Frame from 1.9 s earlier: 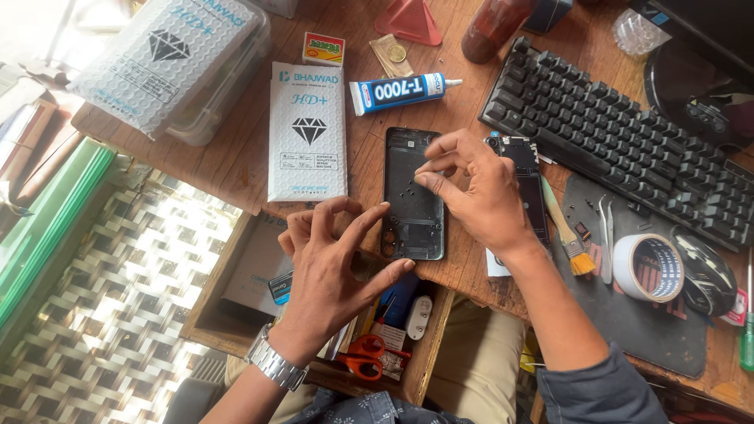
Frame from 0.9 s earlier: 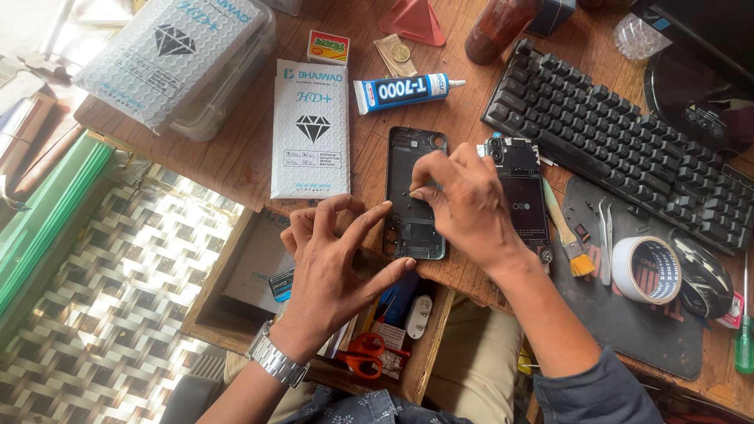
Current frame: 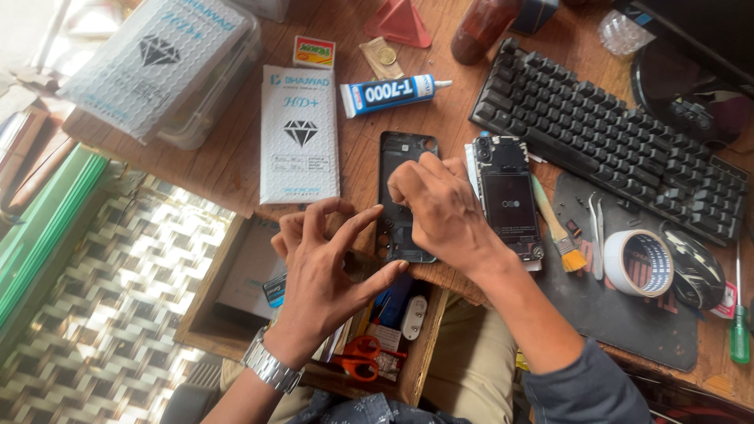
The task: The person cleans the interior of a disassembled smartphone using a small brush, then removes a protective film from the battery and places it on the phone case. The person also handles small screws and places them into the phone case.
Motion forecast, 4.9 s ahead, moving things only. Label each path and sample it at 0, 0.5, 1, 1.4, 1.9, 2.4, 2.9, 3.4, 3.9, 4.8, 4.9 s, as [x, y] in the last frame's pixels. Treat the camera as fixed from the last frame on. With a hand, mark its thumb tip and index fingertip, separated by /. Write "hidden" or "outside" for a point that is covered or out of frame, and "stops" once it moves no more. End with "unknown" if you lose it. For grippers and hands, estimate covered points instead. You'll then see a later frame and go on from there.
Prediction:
left hand: [403, 275]/[377, 214] [403, 275]/[377, 215] [402, 277]/[377, 216] [401, 277]/[375, 215] [402, 277]/[375, 215] [403, 273]/[373, 210] [402, 274]/[363, 207] [401, 277]/[363, 214] [399, 274]/[362, 207] stops
right hand: [418, 191]/[401, 193] [598, 183]/[619, 177] [575, 203]/[597, 200] [574, 208]/[597, 197] [575, 210]/[594, 190] [454, 230]/[458, 208] [390, 206]/[392, 182] [381, 202]/[396, 186] [397, 207]/[379, 203] [587, 200]/[609, 196] [580, 200]/[603, 195]

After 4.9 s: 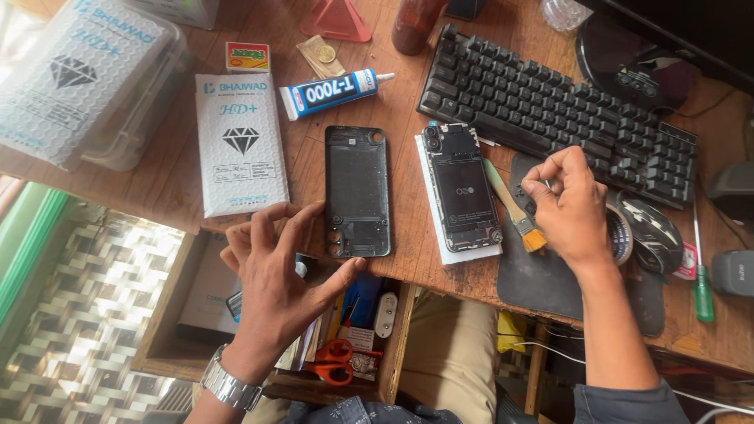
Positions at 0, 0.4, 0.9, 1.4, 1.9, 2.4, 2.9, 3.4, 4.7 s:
black phone back cover: [357, 192] [357, 192] [359, 194] [383, 175] [382, 151] [378, 155] [376, 156] [371, 167] [371, 185]
left hand: [359, 273]/[317, 212] [361, 276]/[319, 212] [349, 277]/[321, 221] [355, 258]/[343, 218] [346, 227]/[340, 201] [351, 228]/[341, 208] [349, 230]/[339, 209] [343, 235]/[333, 213] [351, 253]/[338, 219]
right hand: [530, 181]/[549, 174] [521, 178]/[536, 165] [376, 205]/[391, 206] [410, 196]/[415, 196] [412, 172]/[419, 176] [377, 237]/[373, 224] [375, 232]/[379, 218] [467, 230]/[469, 217] [507, 220]/[519, 197]

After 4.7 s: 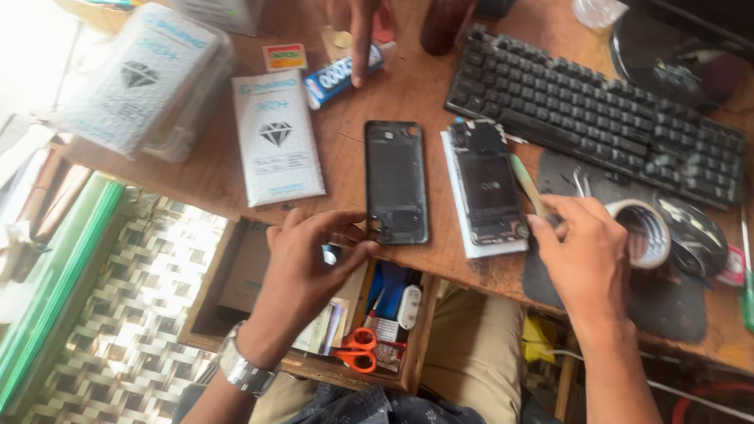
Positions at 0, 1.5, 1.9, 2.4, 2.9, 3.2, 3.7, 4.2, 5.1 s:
black phone back cover: [396, 183] [375, 224] [376, 222] [383, 222] [390, 220] [388, 226] [383, 237] stops
small green-handled brush: [537, 204] [342, 104] [320, 106] [541, 152] [579, 179] [554, 150] [368, 179] [385, 177] [389, 159]
left hand: [375, 247]/[364, 214] [362, 295]/[375, 254] [364, 297]/[376, 256] [375, 297]/[386, 254] [385, 296]/[395, 245] [378, 300]/[396, 239] [363, 280]/[388, 243] stops
right hand: [535, 218]/[547, 195] [354, 117]/[354, 106] [331, 119]/[337, 107] [524, 159]/[529, 152] [550, 179]/[555, 169] [608, 125]/[551, 134] [388, 182]/[386, 172] [400, 177]/[402, 168] [396, 162]/[397, 155]

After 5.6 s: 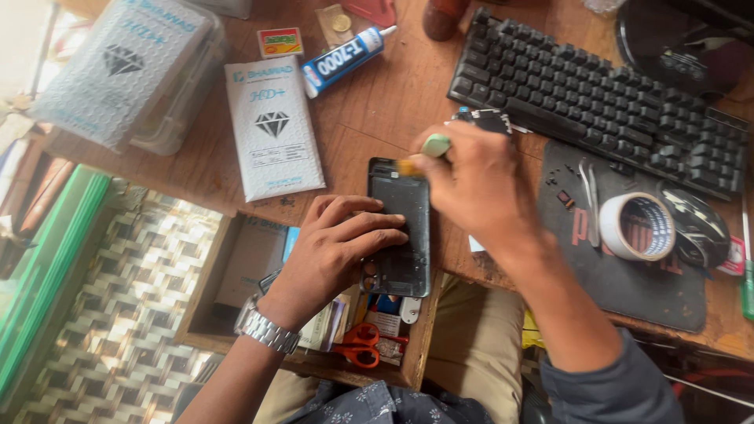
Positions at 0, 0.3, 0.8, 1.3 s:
small green-handled brush: [422, 157] [409, 163] [440, 150] [411, 176]
left hand: [377, 266]/[403, 234] [376, 267]/[404, 234] [377, 267]/[402, 233] [387, 245]/[408, 221]
right hand: [419, 159]/[418, 157] [399, 163]/[398, 155] [425, 150]/[423, 143] [405, 185]/[396, 169]

